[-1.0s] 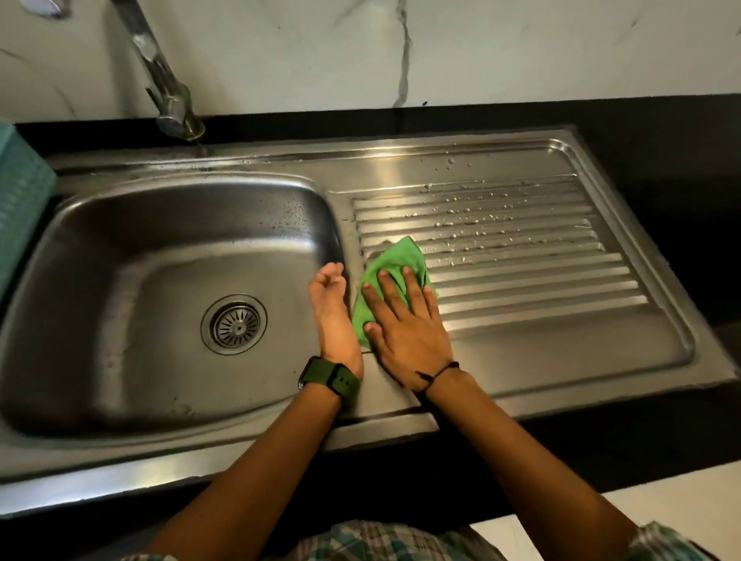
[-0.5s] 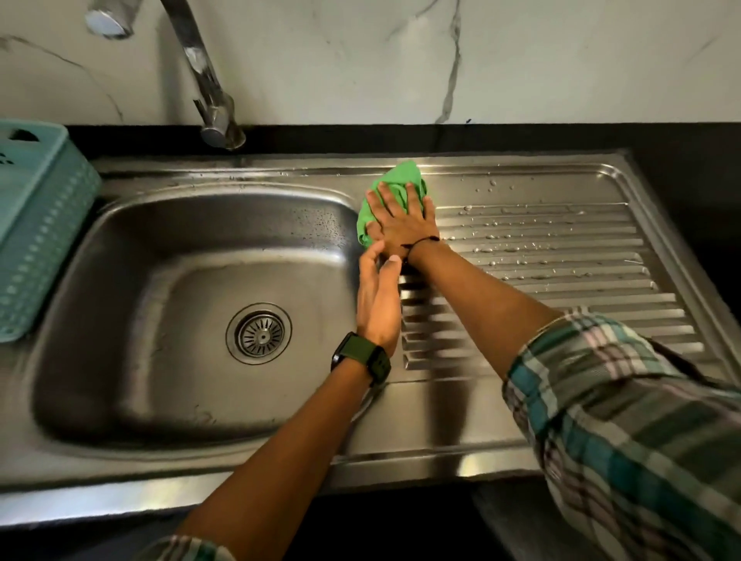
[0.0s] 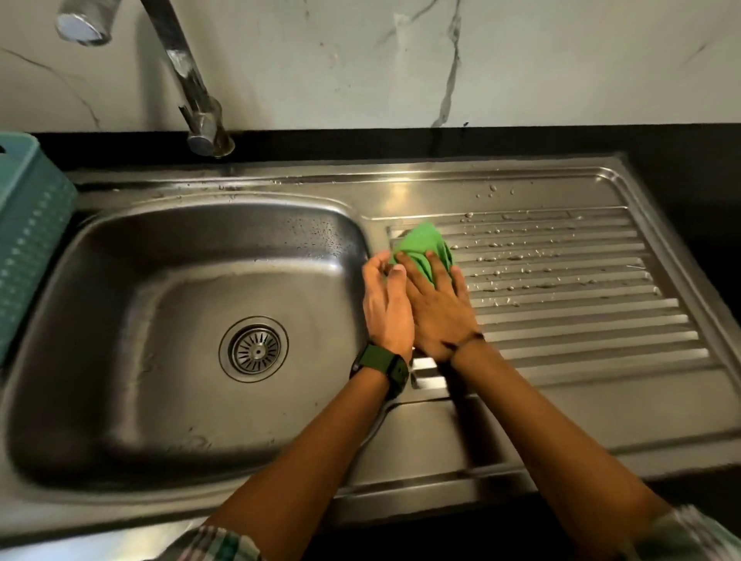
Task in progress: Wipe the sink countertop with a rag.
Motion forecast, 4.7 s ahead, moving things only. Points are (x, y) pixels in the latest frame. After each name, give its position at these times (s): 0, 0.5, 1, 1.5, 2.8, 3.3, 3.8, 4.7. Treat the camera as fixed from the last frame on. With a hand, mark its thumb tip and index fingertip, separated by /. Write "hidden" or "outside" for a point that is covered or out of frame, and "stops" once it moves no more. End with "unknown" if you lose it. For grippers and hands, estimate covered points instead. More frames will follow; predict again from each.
green cleaning rag: (421, 251) (467, 229) (429, 225) (566, 234) (429, 242) (648, 253) (442, 252) (448, 263)
left hand: (396, 265)/(395, 252) (406, 258)/(386, 236) (410, 263)/(388, 239) (432, 269)/(409, 233) (431, 270)/(411, 238) (433, 268)/(411, 235) (443, 270)/(419, 236) (426, 265)/(428, 253)
right hand: (395, 303)/(391, 262) (443, 244)/(443, 216) (388, 256)/(395, 223) (546, 244)/(546, 226) (406, 277)/(399, 246) (615, 266)/(614, 251) (428, 292)/(419, 262) (426, 310)/(416, 268)

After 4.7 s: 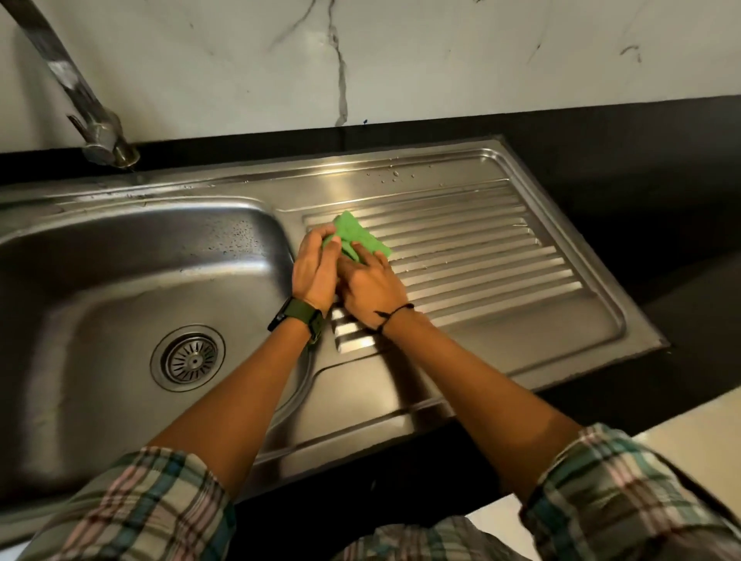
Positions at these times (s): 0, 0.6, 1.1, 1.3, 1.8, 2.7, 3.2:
green cleaning rag: (357, 238) (385, 250) (503, 238) (429, 247) (531, 233) (453, 205) (500, 184)
left hand: (334, 240)/(339, 232) (359, 253)/(358, 239) (345, 255)/(341, 238) (344, 250)/(336, 233) (451, 248)/(439, 229) (441, 237)/(414, 224) (415, 250)/(389, 236)
right hand: (343, 284)/(330, 247) (359, 287)/(356, 261) (495, 259)/(492, 239) (408, 278)/(401, 255) (521, 260)/(511, 234) (439, 229)/(431, 212) (477, 198)/(479, 185)

